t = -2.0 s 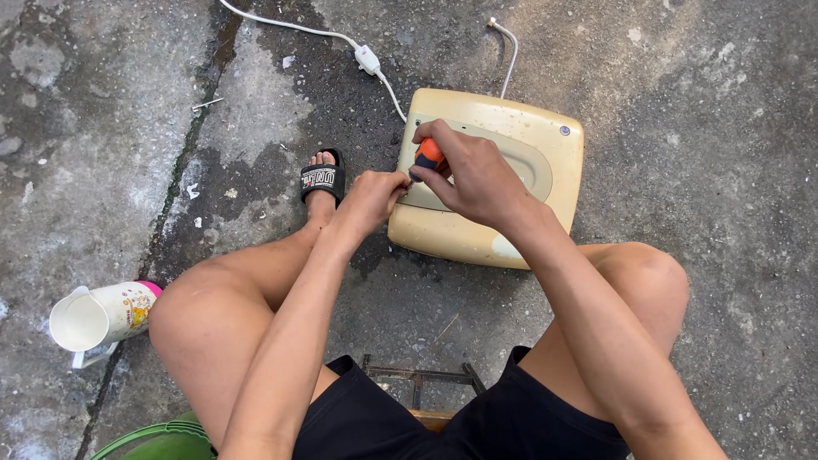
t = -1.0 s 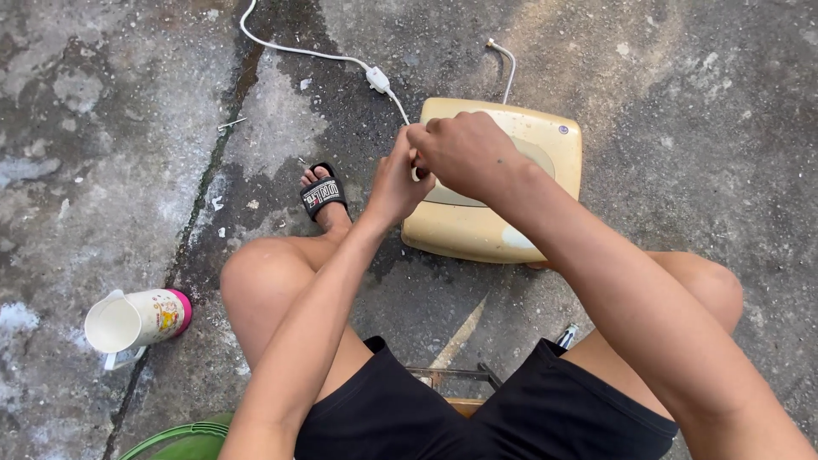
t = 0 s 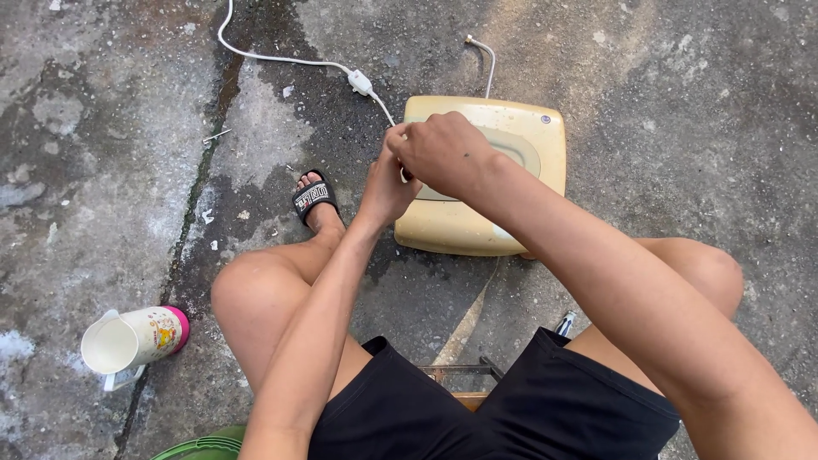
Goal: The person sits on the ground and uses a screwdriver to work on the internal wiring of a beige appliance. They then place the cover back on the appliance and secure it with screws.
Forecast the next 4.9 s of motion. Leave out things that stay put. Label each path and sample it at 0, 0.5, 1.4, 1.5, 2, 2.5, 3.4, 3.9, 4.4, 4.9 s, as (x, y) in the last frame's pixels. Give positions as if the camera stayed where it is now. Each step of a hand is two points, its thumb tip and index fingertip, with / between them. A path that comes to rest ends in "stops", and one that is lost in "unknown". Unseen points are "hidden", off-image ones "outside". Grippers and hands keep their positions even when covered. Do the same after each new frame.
orange and blue screwdriver: (406, 171) (405, 171) (407, 168) (405, 166) (403, 170) (407, 173) (400, 175) (400, 178) (400, 177) (400, 126)
left hand: (415, 178)/(415, 130) (424, 180)/(413, 121) (417, 180)/(415, 122) (420, 177)/(412, 125) (415, 179)/(413, 122) (413, 180)/(418, 128) (414, 174)/(412, 125) (401, 180)/(411, 131) (403, 178)/(419, 133) (420, 134)/(410, 119)
right hand: (415, 160)/(416, 136) (419, 156)/(415, 129) (415, 165)/(417, 128) (413, 169)/(420, 132) (426, 163)/(411, 135) (421, 161)/(415, 134) (411, 151)/(410, 146) (406, 159)/(413, 152) (408, 159)/(418, 154) (519, 162)/(516, 156)

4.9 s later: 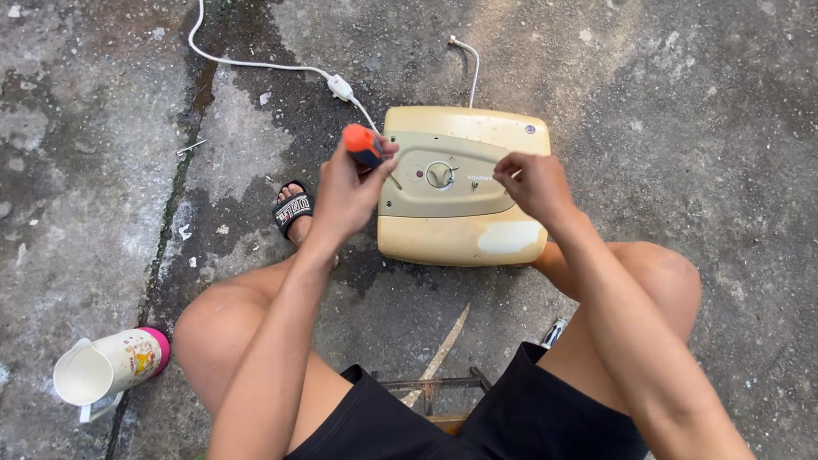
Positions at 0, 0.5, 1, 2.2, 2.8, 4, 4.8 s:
orange and blue screwdriver: (371, 152) (355, 97) (340, 99) (337, 87) (363, 70) (390, 79) (396, 87)
small metal screw: (454, 170) (454, 164) (442, 134) (429, 134) (384, 108) hidden hidden
left hand: (392, 160)/(381, 144) (372, 80)/(354, 88) (342, 76)/(334, 84) (362, 83)/(346, 78) (382, 74)/(369, 64) (401, 103)/(395, 88) (399, 112)/(394, 70)
right hand: (501, 178)/(499, 172) (459, 164)/(462, 165) (448, 143)/(440, 133) (431, 142)/(428, 131) (417, 95)/(403, 48) (403, 68)/(383, 68) (380, 93)/(409, 71)

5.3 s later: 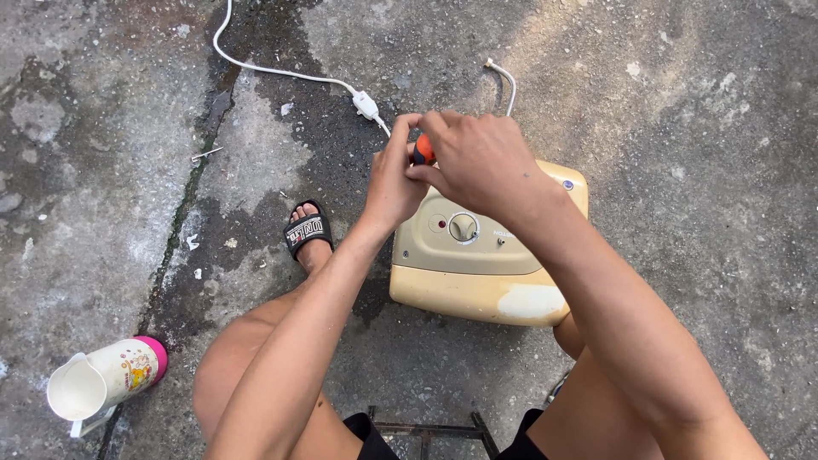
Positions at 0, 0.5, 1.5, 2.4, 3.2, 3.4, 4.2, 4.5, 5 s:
left hand: (425, 174)/(424, 124) (422, 176)/(428, 127) (425, 178)/(424, 109) (427, 181)/(430, 116) (426, 178)/(423, 111) (421, 178)/(422, 112) (430, 180)/(421, 107) (428, 178)/(425, 117) (427, 181)/(431, 128)
right hand: (416, 171)/(436, 134) (413, 180)/(428, 147) (414, 178)/(425, 142) (418, 170)/(450, 151) (420, 171)/(437, 151) (418, 170)/(431, 150) (414, 163)/(452, 144) stops

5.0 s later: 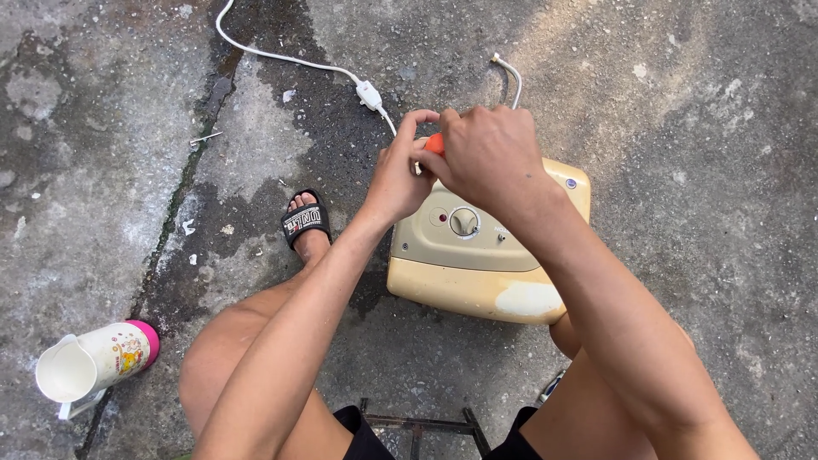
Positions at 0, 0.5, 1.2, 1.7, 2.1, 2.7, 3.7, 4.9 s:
orange and blue screwdriver: (433, 147) (432, 149) (429, 148) (428, 150) (415, 126) (256, 240) (275, 211) (330, 92)
small beige screw cap: (500, 238) (500, 238) (500, 238) (500, 238) (503, 244) (417, 255) (408, 246) (410, 248)
small beige screw cap: (474, 230) (474, 230) (474, 230) (474, 230) (474, 230) hidden hidden (444, 193)
left hand: (432, 172)/(439, 118) (431, 171)/(426, 123) (428, 173)/(435, 139) (428, 168)/(437, 154) (442, 141)/(434, 121) (289, 233)/(276, 225) (308, 209)/(288, 195) (363, 91)/(336, 80)
right hand: (425, 155)/(458, 139) (426, 159)/(456, 143) (417, 148)/(457, 151) (427, 165)/(468, 161) (500, 250)/(507, 231) (426, 260)/(422, 252) (413, 251)/(414, 244) (447, 196)/(446, 186)

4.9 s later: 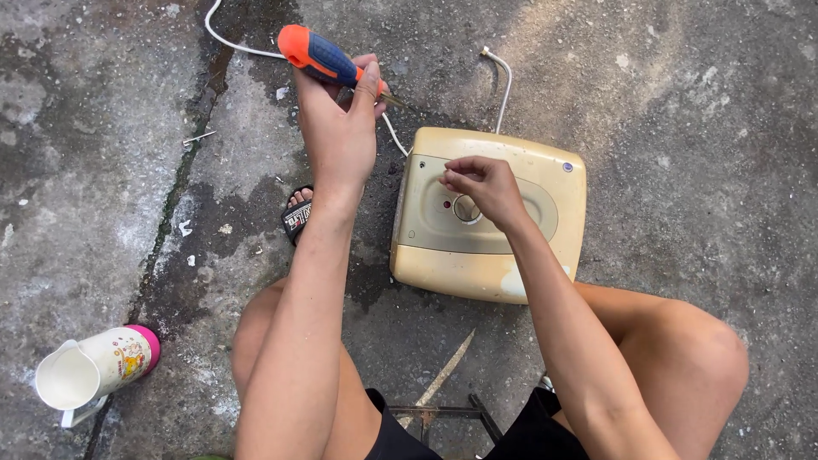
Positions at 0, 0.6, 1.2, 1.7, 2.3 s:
orange and blue screwdriver: (340, 68) (332, 53) (326, 54) (322, 54) (370, 89)
small beige screw cap: (445, 174) (419, 160) (418, 162) (420, 162) (422, 169)
left hand: (372, 66)/(345, 57) (364, 49)/(344, 43) (357, 48)/(334, 46) (352, 49)/(327, 45) (399, 88)/(360, 58)
right hand: (447, 177)/(445, 168) (417, 162)/(421, 159) (418, 164)/(423, 159) (418, 165)/(426, 158) (458, 199)/(455, 181)

